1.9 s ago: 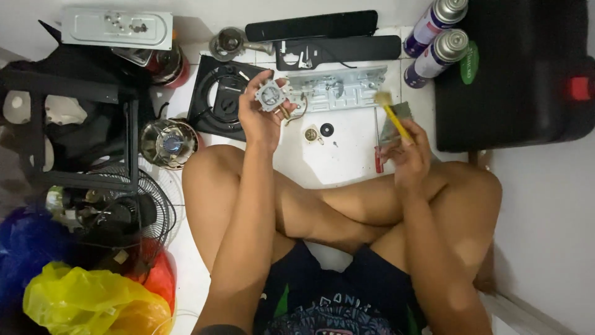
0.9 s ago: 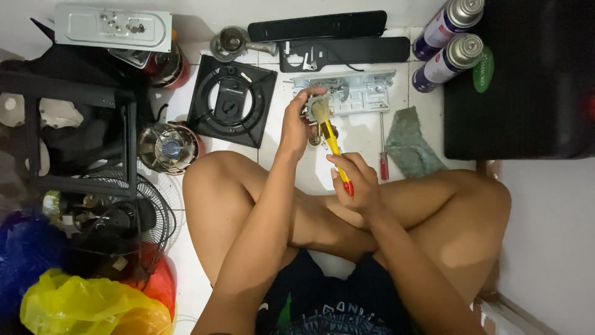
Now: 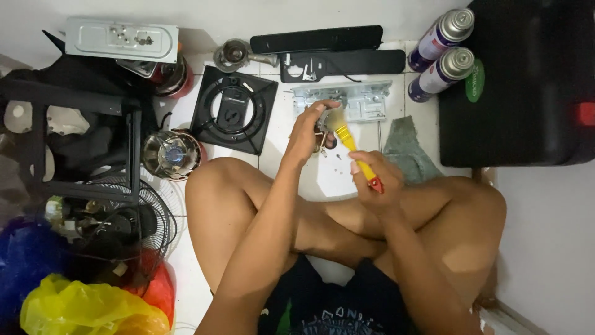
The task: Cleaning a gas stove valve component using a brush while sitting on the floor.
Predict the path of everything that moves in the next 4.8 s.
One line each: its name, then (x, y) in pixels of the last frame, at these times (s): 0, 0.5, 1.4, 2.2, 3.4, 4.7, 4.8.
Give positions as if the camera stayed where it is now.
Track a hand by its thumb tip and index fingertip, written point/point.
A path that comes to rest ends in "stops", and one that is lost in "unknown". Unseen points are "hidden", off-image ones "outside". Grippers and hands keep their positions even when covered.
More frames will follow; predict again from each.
yellow paintbrush with red tip: (354, 152) (372, 154) (359, 150) (349, 167) (375, 159) (351, 154) (354, 154)
right hand: (356, 163)/(350, 156) (377, 164)/(373, 156) (367, 162)/(361, 153) (352, 179)/(347, 167) (380, 172)/(378, 160) (346, 170)/(346, 159) (352, 169)/(349, 159)

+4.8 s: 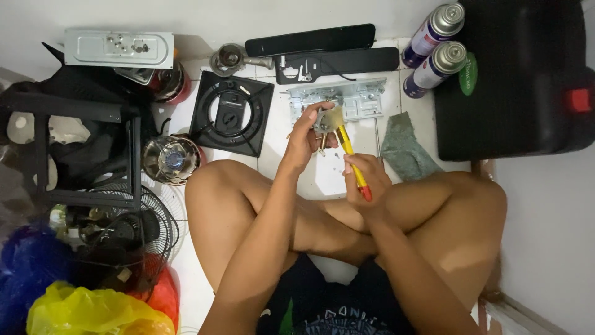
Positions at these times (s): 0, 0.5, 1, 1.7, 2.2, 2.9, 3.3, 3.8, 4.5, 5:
yellow paintbrush with red tip: (350, 153) (347, 160) (351, 156) (348, 158) (363, 152) (351, 158) (356, 160) (350, 171) (374, 163) (359, 164)
left hand: (312, 112)/(330, 104) (316, 111)/(334, 101) (316, 113)/(333, 105) (313, 111)/(334, 106) (316, 112)/(335, 108) (311, 112)/(332, 108) (309, 110)/(332, 111) (309, 110)/(336, 114) (308, 121)/(334, 103) (303, 123)/(330, 100)
right hand: (348, 168)/(345, 158) (346, 172)/(344, 166) (346, 172)/(347, 163) (346, 172)/(342, 170) (352, 172)/(355, 162) (346, 170)/(345, 161) (349, 176)/(347, 167) (349, 188)/(338, 188) (359, 178)/(363, 174) (353, 182)/(356, 168)

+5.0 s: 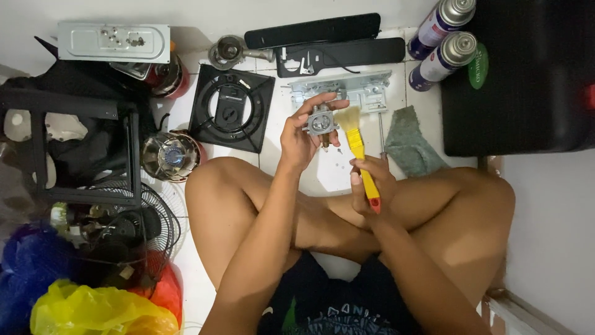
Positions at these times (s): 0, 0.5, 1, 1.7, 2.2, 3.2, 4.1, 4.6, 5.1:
silver gas valve with brass stem: (321, 123) (319, 117) (319, 116) (318, 115) (311, 111) (315, 109) (363, 141) stops
yellow paintbrush with red tip: (362, 160) (371, 163) (360, 166) (361, 161) (360, 166) (323, 197) stops
left hand: (304, 117)/(332, 93) (301, 100)/(328, 103) (304, 98)/(329, 103) (302, 93)/(324, 108) (291, 96)/(321, 105) (298, 97)/(320, 104) (366, 142)/(371, 127) (361, 152)/(369, 129) (366, 148)/(370, 125)
right hand: (355, 179)/(358, 164) (371, 177)/(367, 163) (364, 174)/(358, 166) (361, 167)/(355, 157) (358, 157)/(354, 162) (331, 188)/(326, 185) (366, 137)/(367, 156) (372, 137)/(364, 155) (377, 143)/(364, 154)

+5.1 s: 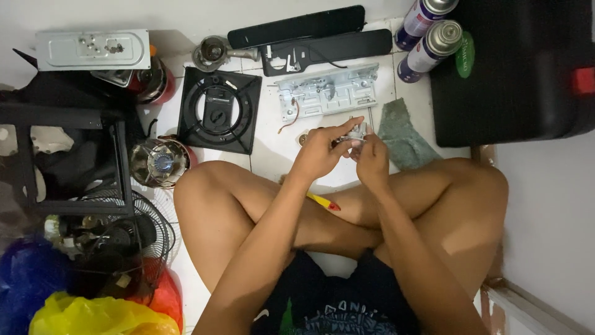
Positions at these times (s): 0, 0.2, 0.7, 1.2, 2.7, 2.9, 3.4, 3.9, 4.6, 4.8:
silver gas valve with brass stem: (354, 135) (356, 134) (355, 135) (354, 135) (342, 138) (348, 136) (326, 155) (333, 168) (337, 175) (336, 174)
left hand: (355, 142)/(359, 119) (357, 146)/(360, 121) (353, 146)/(357, 122) (353, 145)/(356, 120) (329, 122)/(339, 153) (338, 132)/(340, 158) (304, 125)/(339, 137) (309, 140)/(336, 135) (313, 156)/(338, 153) (300, 155)/(343, 152)
right hand: (367, 137)/(355, 149) (373, 131)/(356, 146) (371, 134)/(355, 153) (371, 134)/(355, 153) (358, 153)/(360, 142) (371, 153)/(370, 142) (354, 169)/(349, 154) (360, 179)/(351, 163) (363, 183)/(363, 162) (364, 184)/(364, 162)

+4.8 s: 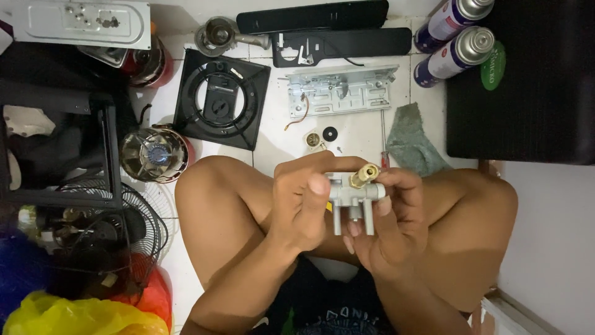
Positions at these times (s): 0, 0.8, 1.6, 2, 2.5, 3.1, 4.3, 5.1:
silver gas valve with brass stem: (354, 192) (358, 193) (352, 194) (351, 191) (355, 180) (339, 133) (313, 108) (325, 121)
yellow paintbrush with red tip: (329, 206) (329, 206) (329, 206) (329, 206) (329, 206) (329, 206) (378, 165) (386, 158)
left hand: (321, 175)/(364, 167) (322, 186)/(365, 170) (338, 204)/(372, 168) (344, 205)/(368, 168) (353, 192)/(370, 158) (341, 129)/(349, 135) (298, 94)/(318, 85) (319, 100)/(337, 102)
right hand: (383, 203)/(384, 178) (386, 203)/(386, 180) (382, 210)/(388, 188) (379, 205)/(387, 185) (383, 192)/(388, 170) (360, 145)/(362, 138) (389, 158)/(392, 148) (386, 149)/(382, 147)

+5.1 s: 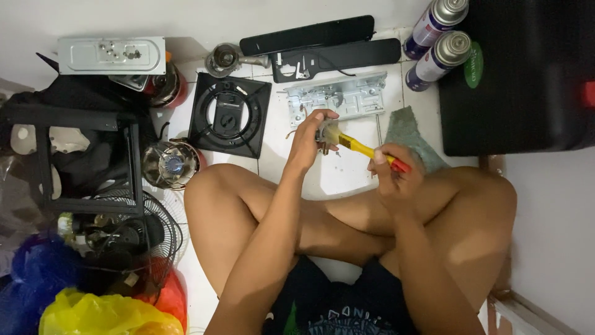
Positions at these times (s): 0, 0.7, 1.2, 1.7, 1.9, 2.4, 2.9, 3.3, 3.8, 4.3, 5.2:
silver gas valve with brass stem: (325, 133) (328, 140) (329, 141) (320, 129) (317, 124) (316, 122) (316, 121) (316, 122) (319, 124) (321, 123) (316, 121)
yellow paintbrush with red tip: (366, 151) (373, 145) (369, 151) (353, 148) (346, 143) (343, 150) (340, 147) (349, 151) (345, 149) (344, 147) (347, 151)
left hand: (319, 114)/(336, 115) (327, 113)/(341, 121) (328, 116)/(340, 127) (308, 106)/(330, 112) (305, 106)/(322, 110) (300, 103)/(322, 104) (302, 102)/(319, 101) (299, 105)/(319, 105) (305, 106)/(323, 105) (306, 106)/(325, 105) (298, 102)/(320, 103)
right hand: (380, 152)/(377, 152) (395, 137)/(390, 142) (380, 147)/(375, 157) (359, 156)/(357, 153) (351, 159)/(347, 149) (350, 166)/(347, 161) (341, 165)/(339, 153) (351, 167)/(350, 157) (349, 164)/(345, 154) (345, 169)/(342, 156) (347, 173)/(346, 163)

